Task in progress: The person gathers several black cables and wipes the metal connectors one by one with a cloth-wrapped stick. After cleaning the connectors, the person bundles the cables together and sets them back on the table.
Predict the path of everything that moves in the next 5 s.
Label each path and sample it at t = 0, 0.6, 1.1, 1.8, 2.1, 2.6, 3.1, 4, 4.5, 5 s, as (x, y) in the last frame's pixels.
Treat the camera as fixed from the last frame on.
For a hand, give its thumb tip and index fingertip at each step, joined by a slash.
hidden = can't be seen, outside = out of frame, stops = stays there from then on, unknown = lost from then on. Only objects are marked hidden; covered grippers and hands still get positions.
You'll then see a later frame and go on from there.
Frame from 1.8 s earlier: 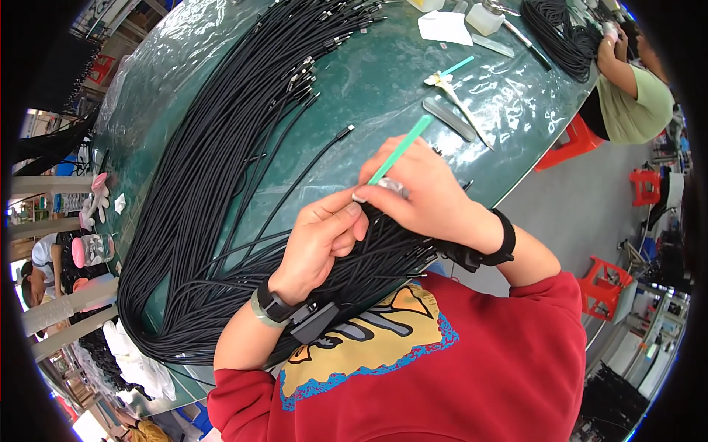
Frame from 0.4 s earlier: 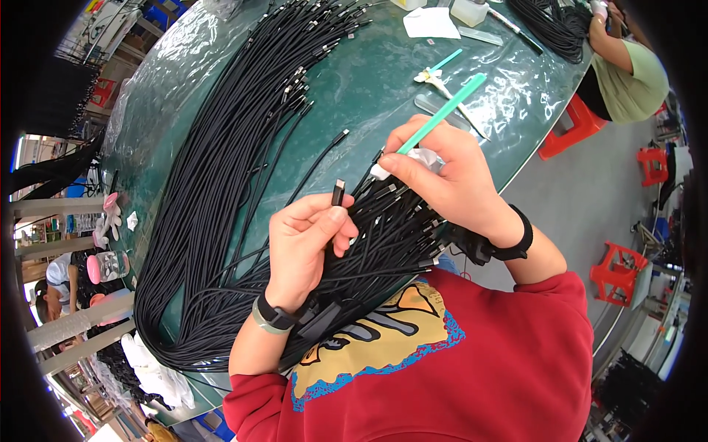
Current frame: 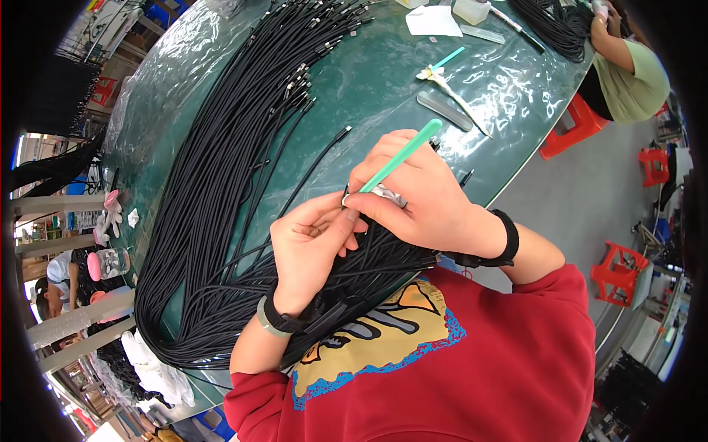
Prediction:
green stick with white cloth: (396, 161) (394, 124) (408, 135) (400, 154) (403, 154) (407, 132) (406, 124) (484, 80) (473, 84) (464, 91)
bunch of black cables: hidden hidden hidden hidden hidden hidden hidden hidden (241, 182) (255, 188)
left hand: (350, 210)/(352, 194) (350, 214)/(351, 198) (345, 213)/(347, 198) (343, 207)/(357, 200) (347, 210)/(358, 201) (345, 213)/(342, 200) (347, 217)/(350, 205) (264, 249)/(242, 213) (257, 217)/(229, 192) (264, 215)/(249, 204)
right hand: (358, 194)/(362, 186) (356, 175)/(360, 165) (371, 179)/(379, 168) (355, 198)/(361, 189) (359, 191)/(363, 183) (365, 182)/(369, 171) (368, 170)/(373, 157) (441, 102)/(446, 100) (431, 106)/(441, 106) (430, 111)/(433, 111)

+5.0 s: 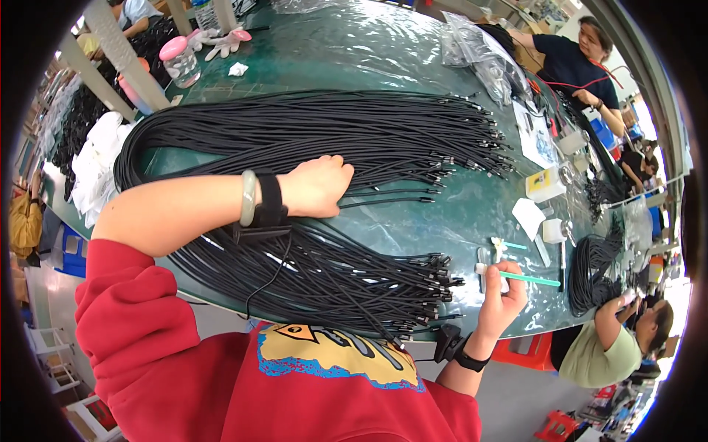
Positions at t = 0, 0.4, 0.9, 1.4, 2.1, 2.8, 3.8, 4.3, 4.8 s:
green stick with white cloth: (522, 277) (524, 285) (510, 276) (366, 267) (450, 244) stops
bunch of black cables: (352, 180) (362, 173) (358, 178) (352, 141) (339, 187) (408, 245) (439, 224) (425, 218) (420, 218)
left hand: (335, 200)/(335, 182) (340, 178)/(347, 169) (358, 185)/(352, 195) (353, 154)/(358, 160) (335, 208)/(334, 219) (408, 261)/(390, 276) (444, 247)/(433, 266) (436, 239)/(431, 259) (440, 239)/(433, 260)
right hand: (493, 267)/(493, 269) (495, 273)/(494, 275) (487, 275)/(488, 278) (397, 265)/(385, 249) (430, 258)/(446, 227) (524, 194)/(503, 172) (512, 179)/(478, 157) (483, 196)/(464, 167) (443, 229)/(439, 225)

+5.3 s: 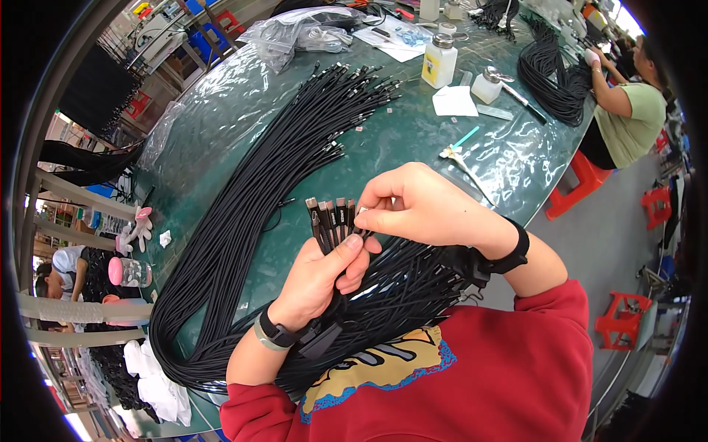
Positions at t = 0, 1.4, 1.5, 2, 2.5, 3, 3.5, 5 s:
bunch of black cables: (336, 234) (353, 264) (353, 271) (340, 260) (300, 230) (293, 237) (292, 234) (285, 228)
left hand: (356, 234)/(375, 249) (383, 269)/(395, 274) (380, 284)/(390, 285) (381, 263)/(392, 271) (313, 213)/(334, 208) (316, 225)/(322, 209) (333, 231)/(324, 215) (301, 206)/(316, 193)
right hand: (366, 222)/(367, 214) (307, 250)/(335, 229) (304, 232)/(341, 246) (305, 237)/(340, 231) (332, 223)/(346, 229) (335, 239)/(343, 257) (341, 254)/(341, 264) (334, 233)/(336, 240)

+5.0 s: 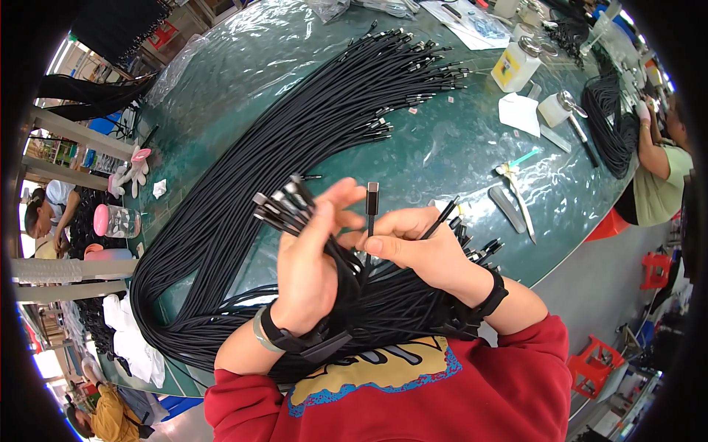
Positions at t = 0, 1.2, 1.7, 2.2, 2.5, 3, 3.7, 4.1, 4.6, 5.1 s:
bunch of black cables: (305, 224) (313, 222) (297, 217) (311, 233) (305, 233) (331, 231) (304, 226) (303, 227) (301, 228) (298, 221)
left hand: (333, 202)/(352, 186) (347, 214)/(365, 193) (331, 204)/(347, 184) (368, 233)/(367, 205) (364, 233)/(367, 208) (356, 216)/(375, 194) (366, 227)/(361, 199) unknown
right hand: (367, 244)/(366, 250) (363, 251)/(379, 249) (366, 248)/(370, 253) (361, 266)/(369, 263) (361, 267)/(374, 262) (365, 245)/(371, 249) (361, 261)/(363, 258) (359, 267)/(382, 259) (360, 262)/(370, 262) (378, 212)/(358, 206)

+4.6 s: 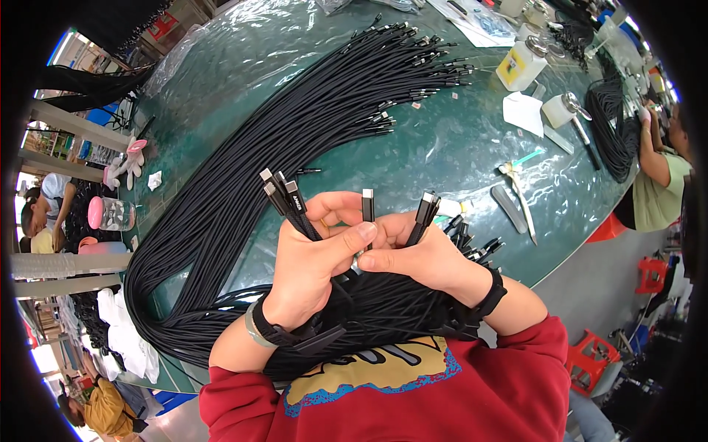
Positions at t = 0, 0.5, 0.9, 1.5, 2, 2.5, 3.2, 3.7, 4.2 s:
green stick with yellowish wrapped tip: (521, 160) (521, 160) (521, 160) (517, 163) (526, 125) (448, 146) (436, 143) (427, 159) hidden
bunch of black cables: (301, 223) (298, 216) (339, 240) (331, 218) (334, 222) stops
left hand: (367, 230)/(361, 201) (358, 227)/(362, 221) (378, 262)/(386, 261) (369, 220)/(382, 198) (371, 222)/(386, 200) (373, 227)/(385, 209) (373, 230)/(382, 210) stops
right hand: (361, 260)/(371, 260) (381, 209)/(360, 202) (415, 213)/(409, 202) (527, 165)/(524, 157) (513, 145)/(510, 151) (415, 179)/(411, 170) (408, 186)/(408, 180) (409, 188)/(409, 181) unknown

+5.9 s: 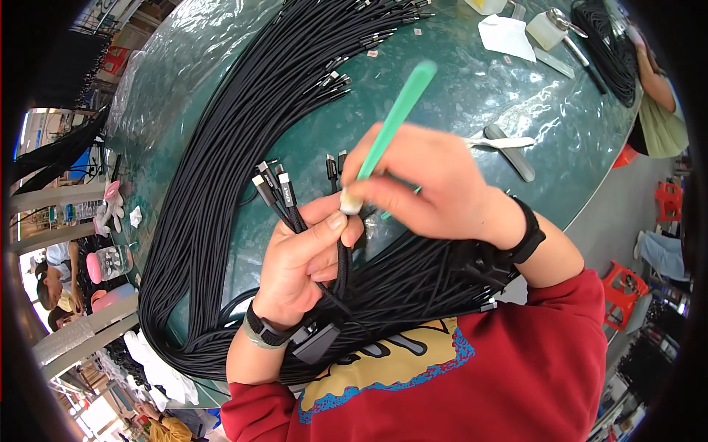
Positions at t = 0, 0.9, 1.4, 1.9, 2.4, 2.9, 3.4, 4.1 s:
green stick with yellowish wrapped tip: (387, 133) (406, 102) (383, 125) (392, 112) (383, 128) (426, 90) (395, 142) (411, 113)
left hand: (333, 213)/(357, 196) (345, 224)/(354, 194) (340, 222)/(345, 190) (344, 222)/(349, 194) (344, 224)/(353, 195) (351, 235)/(358, 219) (360, 232)/(349, 221) (354, 225)/(352, 214)
right hand: (360, 184)/(356, 177) (370, 159)/(370, 153) (363, 178)/(362, 173) (366, 173)/(363, 165) (368, 168)/(365, 161) (391, 145)/(387, 139) (366, 191)/(361, 186) (377, 175)/(374, 169)

